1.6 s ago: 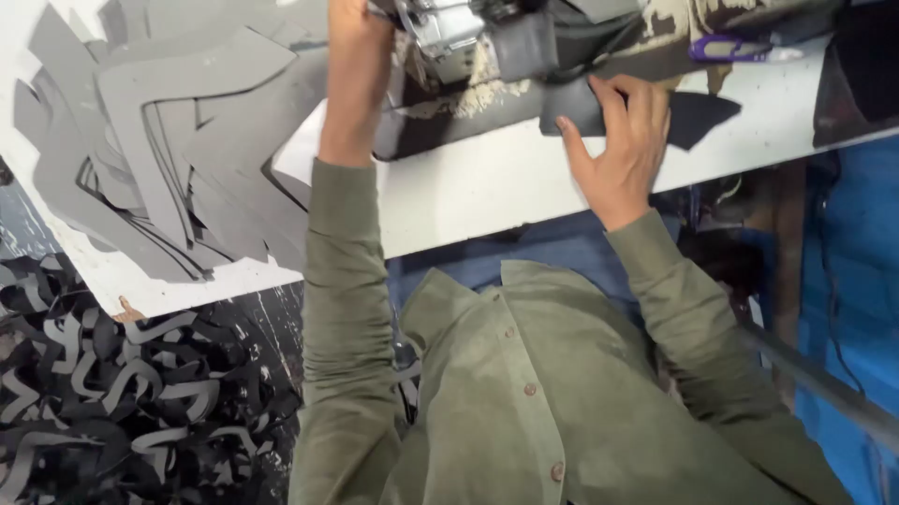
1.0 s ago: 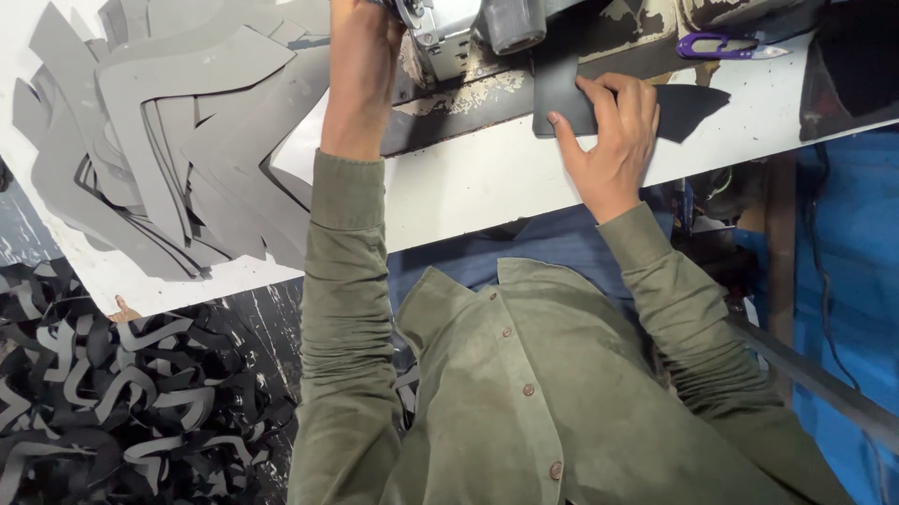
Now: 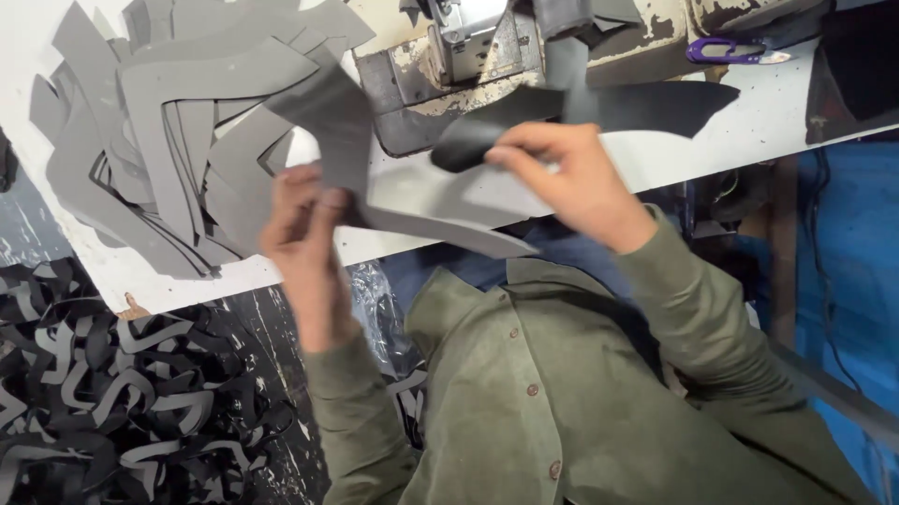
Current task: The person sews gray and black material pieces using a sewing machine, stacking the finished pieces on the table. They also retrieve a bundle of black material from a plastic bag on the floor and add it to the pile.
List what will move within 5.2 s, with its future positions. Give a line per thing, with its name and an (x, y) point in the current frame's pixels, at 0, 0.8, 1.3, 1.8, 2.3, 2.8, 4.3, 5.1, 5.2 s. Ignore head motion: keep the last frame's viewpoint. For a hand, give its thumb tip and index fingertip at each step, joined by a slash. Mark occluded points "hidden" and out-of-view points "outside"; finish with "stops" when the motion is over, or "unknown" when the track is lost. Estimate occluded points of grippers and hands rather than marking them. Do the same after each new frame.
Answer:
gray V-shaped material piece: (351, 189) (444, 217) (429, 206) (426, 196) (428, 196) (428, 197) (452, 85) (425, 99) (427, 85)
black V-shaped material piece: (485, 129) (410, 119) (382, 91) (377, 105) (381, 112) (384, 119) (389, 118) (383, 100) (380, 96)
left hand: (328, 191)/(327, 189) (420, 140)/(408, 71) (407, 83)/(405, 45) (433, 95)/(400, 47) (428, 100)/(404, 49) (430, 105)/(406, 47) (430, 100)/(392, 61) (419, 78)/(391, 40) (416, 78)/(391, 41)
right hand: (497, 159)/(491, 155) (458, 262)/(466, 258) (442, 243)/(444, 241) (447, 208)/(442, 205) (449, 210)/(450, 209) (451, 208)/(449, 206) (499, 61)/(507, 55) (459, 128)/(448, 128) (455, 125)/(444, 125)

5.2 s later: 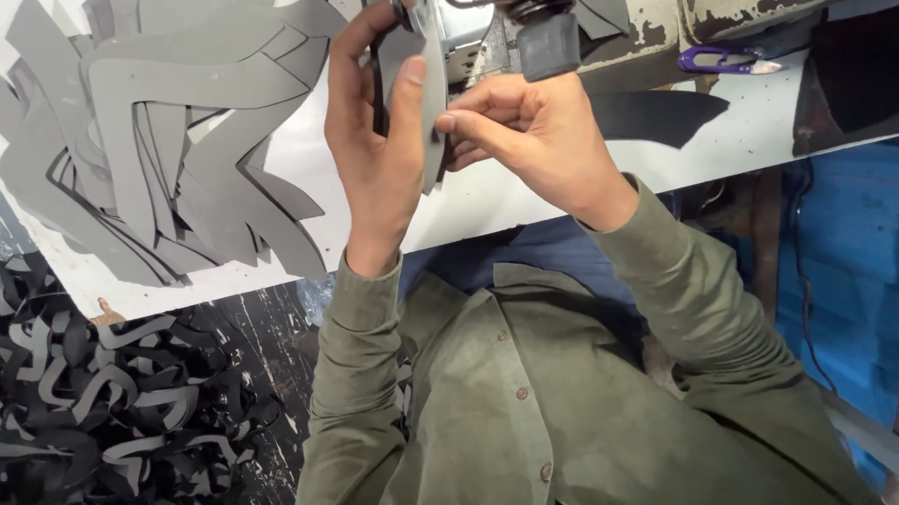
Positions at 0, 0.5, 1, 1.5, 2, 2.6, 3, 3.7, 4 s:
gray V-shaped material piece: (426, 77) (406, 53) (362, 6) outside (417, 22) stops
black V-shaped material piece: (379, 87) (369, 69) (335, 17) outside hidden hidden hidden hidden hidden
gray V-shaped material piece: (211, 161) (211, 161) (211, 161) (211, 161) (211, 161) (302, 204) (198, 142) (214, 90) hidden
left hand: (415, 69)/(390, 29) (405, 75)/(390, 37) (379, 13)/outside (369, 14)/outside (273, 196)/(201, 169) (314, 203)/(285, 186) (190, 151)/(178, 121) (242, 127)/(199, 85) (60, 139)/outside
right hand: (455, 119)/(443, 119) (453, 75)/(441, 77) (498, 88)/(486, 79) (577, 148)/(591, 111) (585, 150)/(599, 115) (579, 155)/(592, 124) (583, 155)/(596, 124) (588, 152)/(602, 119) (588, 152)/(601, 117)

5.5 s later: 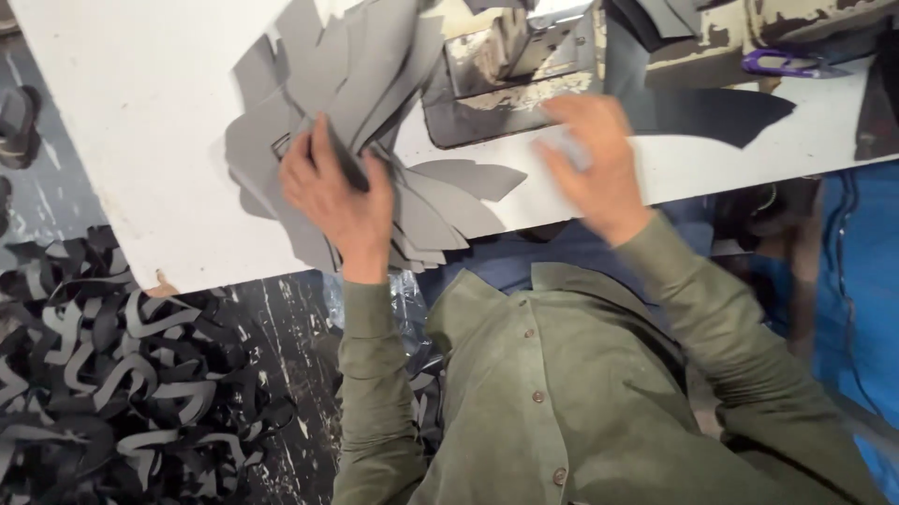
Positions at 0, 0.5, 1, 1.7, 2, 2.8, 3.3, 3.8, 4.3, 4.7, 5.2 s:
pile of gray material pieces: (344, 147) (371, 113) stops
gray V-shaped material piece: (344, 133) (339, 127) (321, 175) (484, 153) (501, 215) (513, 203) (496, 181) (492, 176) (516, 151) (521, 91) (541, 59)
black V-shaped material piece: (639, 107) (636, 107) (649, 98) (496, 212) (467, 195) hidden hidden (463, 89) (470, 78) (497, 141) (488, 87)
left hand: (376, 152)/(324, 119) (352, 143)/(312, 125) (313, 169)/(309, 154) (466, 200)/(469, 187) (452, 137)/(485, 116) (480, 104)/(494, 58) (498, 73)/(509, 41) (513, 63)/(496, 15) (513, 60)/(495, 21) (532, 112)/(499, 63) (521, 74)/(495, 32)
right hand: (539, 150)/(545, 110) (651, 97)/(669, 100) (675, 85)/(684, 66) (510, 202)/(505, 196) (536, 245)/(526, 241) (541, 243)/(530, 241) (497, 227)/(496, 228) (512, 201)/(507, 196) (547, 158)/(535, 151) (557, 100)/(560, 94) (617, 38)/(622, 31)

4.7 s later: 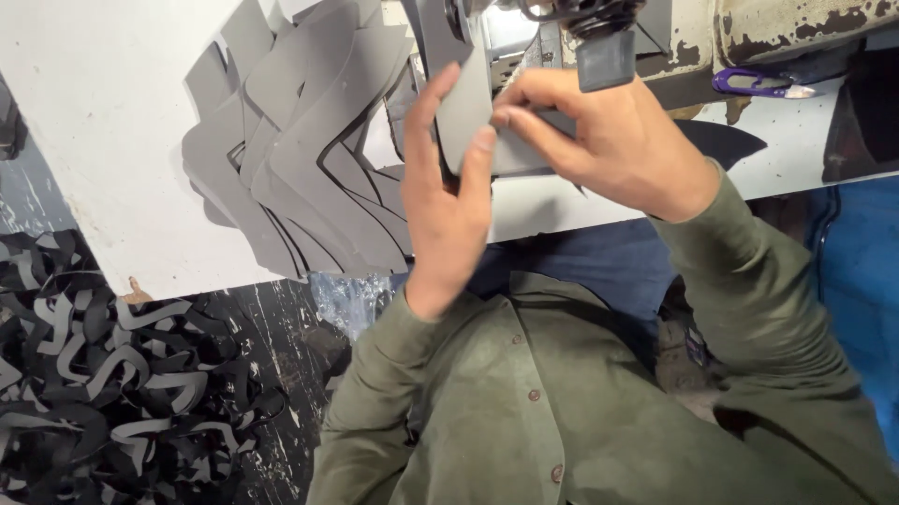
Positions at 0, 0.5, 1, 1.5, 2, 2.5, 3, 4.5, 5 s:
gray V-shaped material piece: (468, 112) (487, 81) (462, 107) (458, 98) (456, 90) (452, 48) outside hidden hidden
black V-shaped material piece: (445, 161) (434, 107) (425, 99) (417, 98) (416, 97) (414, 49) (408, 1) hidden hidden
black V-shaped material piece: (709, 143) (709, 143) (709, 143) (709, 143) (709, 143) (709, 143) (616, 126) (447, 234) (431, 118)
left hand: (479, 134)/(444, 84) (468, 93)/(441, 51) (454, 76)/(428, 29) (449, 74)/(432, 25) (451, 118)/(438, 66) (449, 47)/(440, 13) (438, 5)/outside (428, 139)/(466, 114) (460, 97)/(459, 72)
right hand: (504, 122)/(508, 115) (559, 63)/(565, 55) (490, 130)/(483, 129) (490, 112)/(480, 120) (492, 113)/(479, 113) (500, 81)/(486, 82) (603, 121)/(646, 79) (516, 269)/(501, 262) (468, 249)/(463, 248)

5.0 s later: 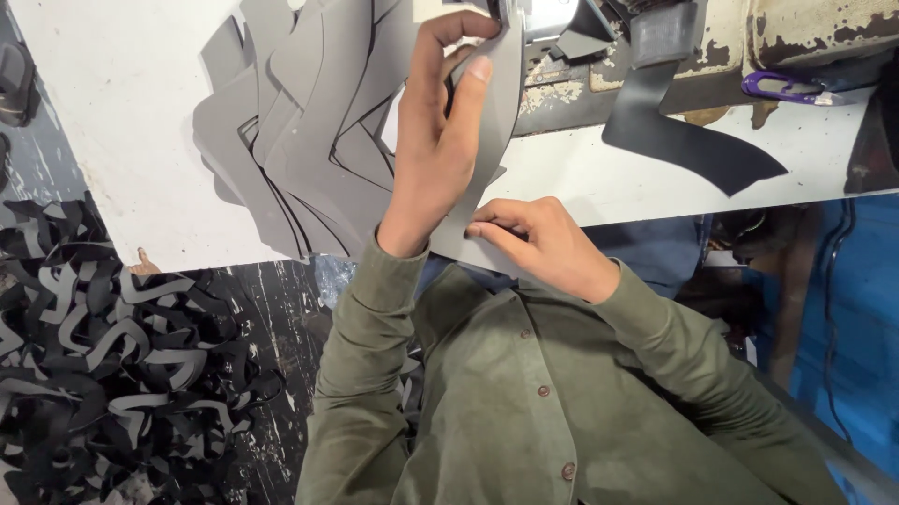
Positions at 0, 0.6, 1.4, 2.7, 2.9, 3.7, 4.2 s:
gray V-shaped material piece: (475, 189) (471, 177) (501, 99) (487, 73) (488, 52) outside hidden
black V-shaped material piece: (452, 87) (448, 76) (470, 132) (453, 72) (451, 54) outside hidden
black V-shaped material piece: (639, 126) (639, 126) (639, 126) (639, 126) (639, 126) (661, 114) (673, 124)
left hand: (483, 68)/(483, 42) (486, 62)/(477, 15) (507, 112)/(484, 65) (480, 77)/(466, 29) (481, 72)/(469, 20) (463, 25)/outside (325, 154)/(298, 151)
right hand: (479, 230)/(474, 229) (500, 201)/(493, 196) (547, 77)/(562, 63) (520, 98)/(507, 100) (521, 79)/(507, 82) (644, 123)/(672, 111) (666, 125)/(693, 119)

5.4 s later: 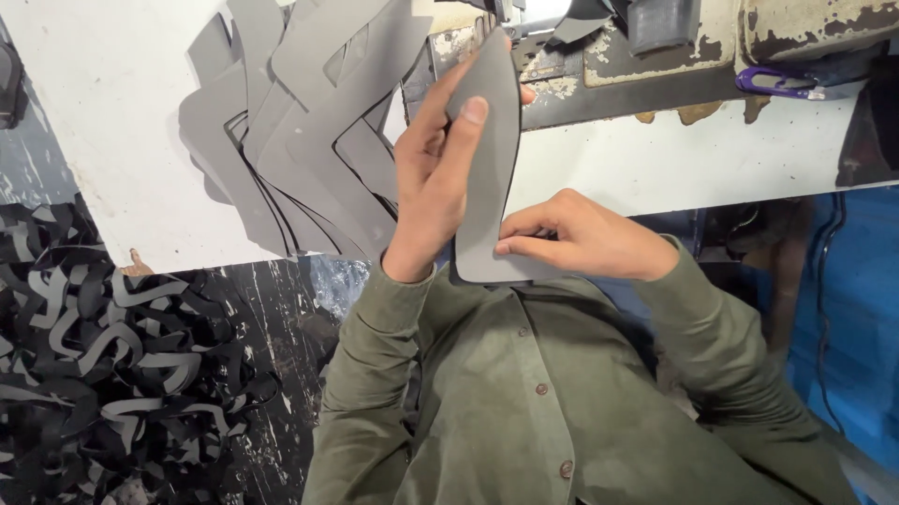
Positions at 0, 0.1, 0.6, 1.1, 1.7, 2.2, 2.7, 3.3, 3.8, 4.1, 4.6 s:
gray V-shaped material piece: (482, 203) (480, 203) (459, 196) (458, 183) (494, 123) (513, 63) (493, 84) (482, 68) outside outside outside
black V-shaped material piece: (455, 260) (446, 259) (435, 83) (428, 215) (466, 139) (462, 81) (466, 56) (446, 70) outside hidden hidden
left hand: (472, 107)/(491, 60) (484, 105)/(492, 50) (472, 69)/(468, 29) (489, 71)/(473, 8) (501, 111)/(483, 66) (498, 78)/(468, 28) (476, 52)/(459, 1) (478, 93)/(463, 42) outside (479, 19)/outside outside
right hand: (505, 249)/(496, 249) (494, 249)/(491, 249) (474, 235)/(472, 232) (483, 203)/(482, 200) (527, 133)/(531, 122) (571, 49)/(588, 33) (514, 104)/(506, 104) (520, 90)/(507, 92) (537, 62)/(524, 69) (627, 137)/(633, 160) (637, 159)/(657, 194)

